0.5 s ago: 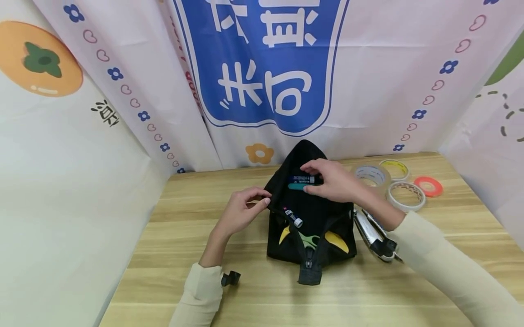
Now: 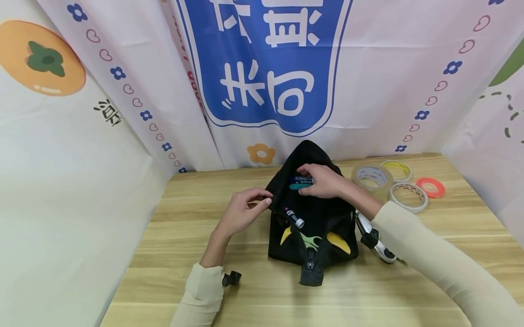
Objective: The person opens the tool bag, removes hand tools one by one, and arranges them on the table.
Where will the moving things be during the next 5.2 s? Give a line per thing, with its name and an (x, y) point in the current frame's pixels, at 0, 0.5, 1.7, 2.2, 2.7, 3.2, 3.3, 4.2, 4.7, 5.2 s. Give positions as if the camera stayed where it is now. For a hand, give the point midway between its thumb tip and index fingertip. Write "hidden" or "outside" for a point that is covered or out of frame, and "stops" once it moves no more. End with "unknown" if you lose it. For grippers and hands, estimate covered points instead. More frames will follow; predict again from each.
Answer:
teal utility knife: (300, 187) (301, 187) (298, 195) (296, 196) (294, 198) (302, 190) (302, 189) (344, 179) (381, 195) (403, 213)
right hand: (291, 180) (290, 186) (289, 195) (291, 196) (291, 198) (289, 187) (289, 185) (335, 163) (364, 178) (379, 196)

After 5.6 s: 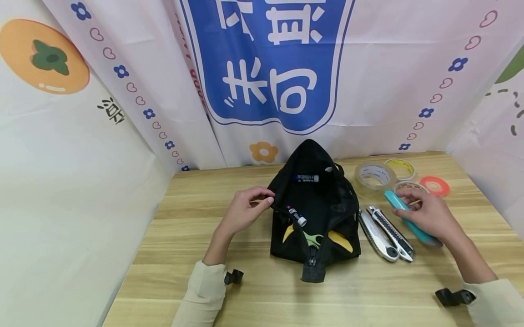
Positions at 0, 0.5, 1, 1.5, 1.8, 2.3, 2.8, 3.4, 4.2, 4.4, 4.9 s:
blue and white glue stick: (295, 214) (295, 214) (295, 214) (295, 214) (295, 214) (295, 214) (295, 214) (295, 214) (295, 214) (295, 213) (306, 202)
right hand: (386, 202) (391, 207) (390, 208) (374, 192) (350, 176) (320, 168) (298, 178) (285, 193) (284, 209) (285, 210) (297, 201)

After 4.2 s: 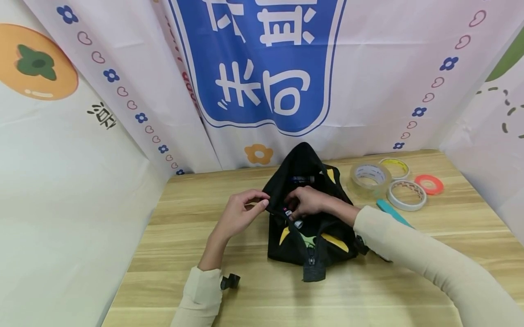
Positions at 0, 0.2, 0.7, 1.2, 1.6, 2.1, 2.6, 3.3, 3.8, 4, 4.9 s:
blue and white glue stick: (292, 216) (291, 215) (302, 203) (323, 190) (357, 192) (393, 201) (415, 213) (421, 225) stops
right hand: (280, 211) (282, 212) (292, 202) (314, 189) (346, 189) (384, 198) (406, 209) (413, 221) (395, 200) (380, 194) (318, 168)

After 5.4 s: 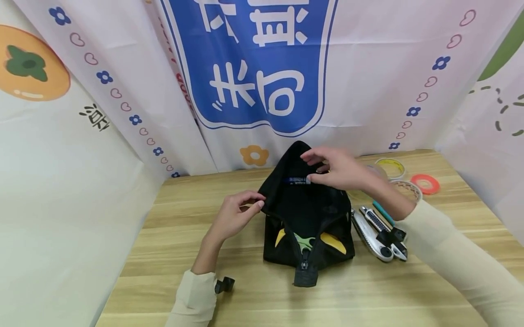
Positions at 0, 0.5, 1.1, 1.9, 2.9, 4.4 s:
blue and white glue stick: (297, 181) (297, 181) (295, 181) (290, 198) (294, 204) (416, 202)
right hand: (298, 168) (285, 180) (284, 180) (284, 190) (285, 203) (403, 198)

